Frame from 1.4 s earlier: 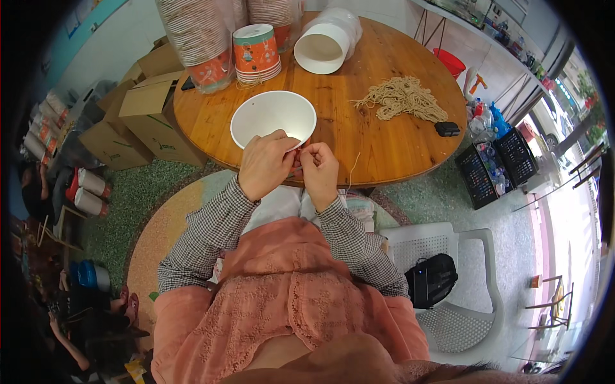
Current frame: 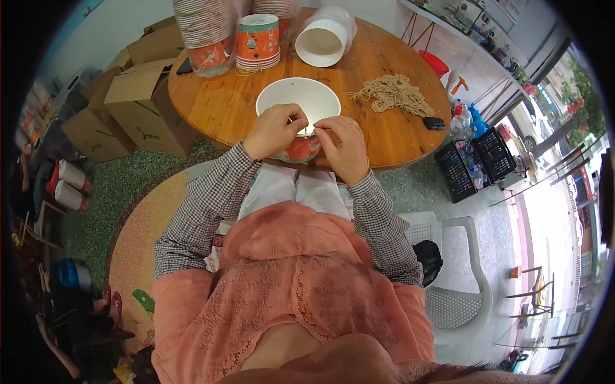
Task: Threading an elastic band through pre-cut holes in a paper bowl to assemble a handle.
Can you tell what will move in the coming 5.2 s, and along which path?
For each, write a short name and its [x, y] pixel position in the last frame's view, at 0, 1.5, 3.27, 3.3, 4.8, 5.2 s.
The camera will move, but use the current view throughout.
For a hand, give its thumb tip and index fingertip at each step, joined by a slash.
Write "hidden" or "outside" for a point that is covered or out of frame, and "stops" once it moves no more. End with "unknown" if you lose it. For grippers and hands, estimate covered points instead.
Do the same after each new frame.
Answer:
orange paper bowl: [299, 117] [298, 122] [308, 131] [308, 131] [320, 118] [318, 119]
beige elastic band: [310, 133] [319, 132] [320, 132] [320, 132] [330, 134] [329, 136]
left hand: [305, 122]/[302, 124] [314, 128]/[314, 127] [315, 118]/[312, 117] [315, 118]/[312, 120] [327, 100]/[330, 106] [324, 102]/[326, 105]
right hand: [321, 130]/[322, 125] [331, 127]/[330, 121] [322, 117]/[327, 116] [324, 115]/[328, 115] [335, 104]/[331, 101] [331, 109]/[331, 107]

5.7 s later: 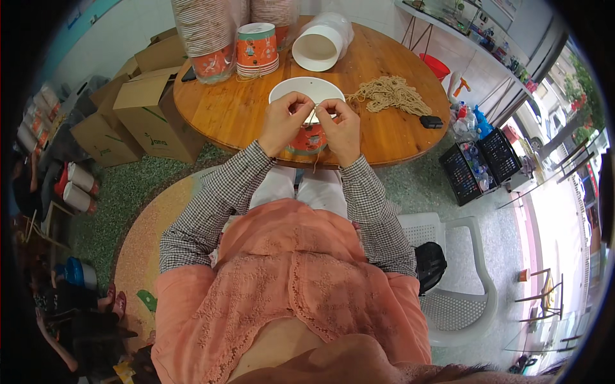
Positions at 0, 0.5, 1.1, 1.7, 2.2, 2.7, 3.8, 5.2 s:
orange paper bowl: [307, 115] [306, 116] [306, 116] [308, 116] [308, 115] [307, 116] [308, 113] [296, 105]
beige elastic band: [314, 123] [315, 120] [313, 131] [315, 131] [313, 132] [314, 132] [330, 134] [310, 97]
left hand: [312, 104]/[311, 104] [314, 105]/[315, 107] [317, 103]/[319, 106] [315, 103]/[319, 105] [317, 104]/[319, 106] [315, 105]/[316, 104] [318, 106]/[318, 98] [293, 110]/[299, 96]
right hand: [320, 109]/[320, 107] [321, 107]/[320, 107] [321, 106]/[318, 105] [322, 109]/[321, 107] [326, 109]/[326, 104] [323, 109]/[325, 105] [331, 109]/[331, 110] [342, 69]/[334, 62]

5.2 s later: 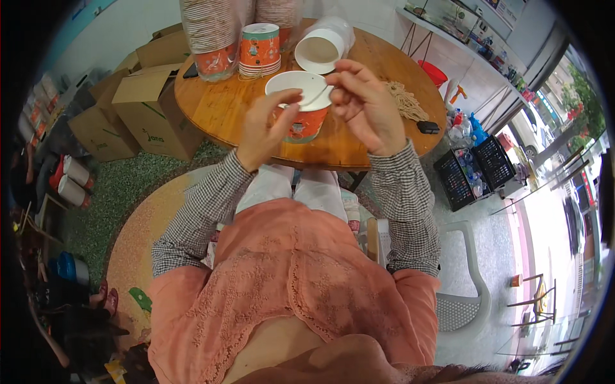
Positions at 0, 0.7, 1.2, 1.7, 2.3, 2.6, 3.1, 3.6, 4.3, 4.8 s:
orange paper bowl: [301, 105] [299, 106] [299, 106] [299, 106] [299, 106] [299, 106] [293, 103] [290, 122] [281, 118] [273, 118]
beige elastic band: [316, 97] [278, 136] [289, 144] [290, 144] [291, 141] [289, 140] [290, 121] [316, 110] [297, 105] [289, 105]
left hand: [298, 110]/[305, 96] [305, 167]/[300, 172] [285, 152]/[286, 169] [295, 160]/[299, 174] [299, 170]/[294, 168] [300, 170]/[296, 164] [340, 136]/[348, 122] [256, 134]/[268, 122] [303, 130]/[307, 120] [291, 132]/[295, 118]
right hand: [350, 72]/[341, 65] [317, 148]/[307, 151] [306, 165]/[306, 166] [319, 164]/[319, 167] [309, 176]/[310, 171] [313, 171]/[315, 169] [308, 73]/[307, 71] [402, 80]/[399, 80] [326, 129]/[325, 127] [314, 127]/[315, 124]

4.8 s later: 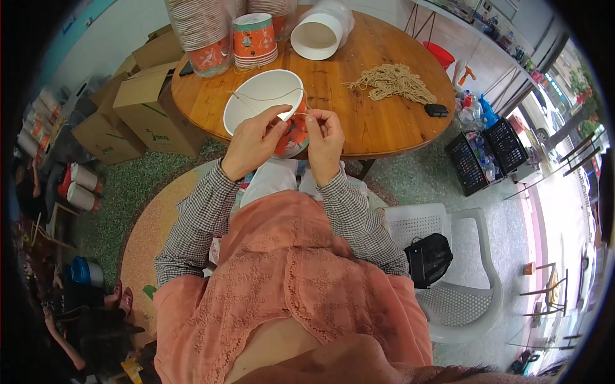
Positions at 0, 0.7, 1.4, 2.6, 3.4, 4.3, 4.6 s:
orange paper bowl: [267, 110] [273, 113] [273, 112] [278, 105] [278, 102] [289, 108] [290, 108]
beige elastic band: [283, 96] [289, 102] [261, 106] [267, 86] [269, 86] [290, 86] [289, 89]
left hand: [285, 125]/[289, 109] [302, 128]/[297, 125] [302, 117]/[300, 114] [285, 111]/[291, 99] [287, 109]/[286, 107] [291, 110]/[294, 111] [289, 106]/[291, 108]
right hand: [310, 116]/[311, 113] [328, 127]/[328, 122] [311, 108]/[310, 102] [297, 109]/[296, 102] [296, 105]/[296, 100] [299, 99]/[297, 89] [301, 98]/[302, 87]

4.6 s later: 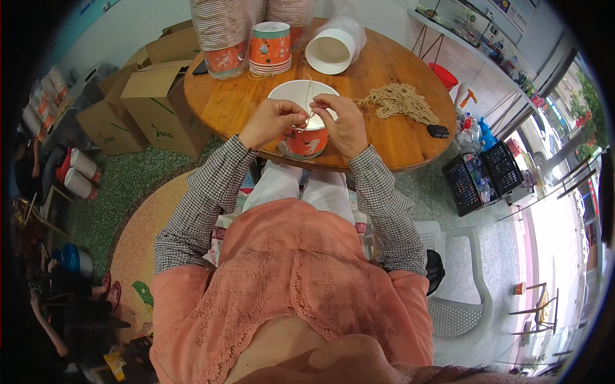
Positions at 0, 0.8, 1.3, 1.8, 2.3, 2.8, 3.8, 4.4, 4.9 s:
right hand: [318, 109]/[320, 100] [319, 121]/[320, 116] [329, 112]/[331, 111] [328, 114]/[329, 112] [314, 114]/[314, 110] [313, 112]/[311, 110] [313, 117]/[316, 113] [317, 117]/[320, 114] [315, 116]/[314, 113]

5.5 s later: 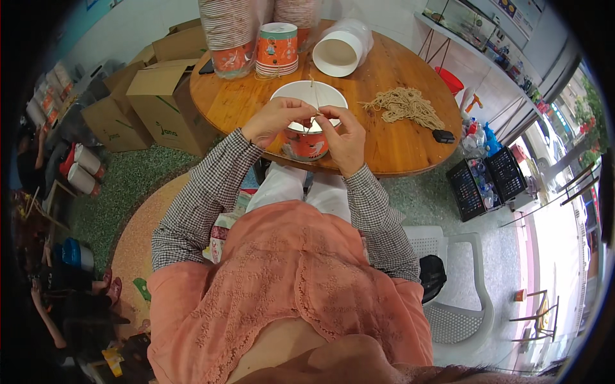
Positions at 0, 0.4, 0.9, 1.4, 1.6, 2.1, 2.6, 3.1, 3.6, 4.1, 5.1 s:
orange paper bowl: [308, 119] [311, 120] [310, 120] [314, 123] [313, 123] [315, 131] [320, 128] [320, 107] [305, 38] [279, 35] [277, 45]
beige elastic band: [316, 102] [315, 104] [320, 104] [330, 101] [328, 102] [313, 112] [348, 115] [307, 113] [286, 54] [283, 56] [277, 68]
left hand: [314, 109]/[317, 116] [312, 112]/[315, 113] [302, 105]/[304, 106] [314, 122]/[317, 110] [317, 124]/[316, 116] [307, 122]/[303, 122] [299, 140]/[298, 135] [287, 113]/[288, 106] [292, 82]/[287, 69] [306, 102]/[306, 99] [312, 82]/[309, 73]
right hand: [323, 118]/[325, 111] [325, 119]/[325, 114] [320, 122]/[322, 121] [329, 122]/[330, 118] [328, 122]/[328, 115] [327, 114]/[321, 103] [378, 115]/[374, 105] [339, 145]/[342, 136] [331, 44]/[333, 40] [291, 25]/[291, 22] [357, 75]/[364, 72]

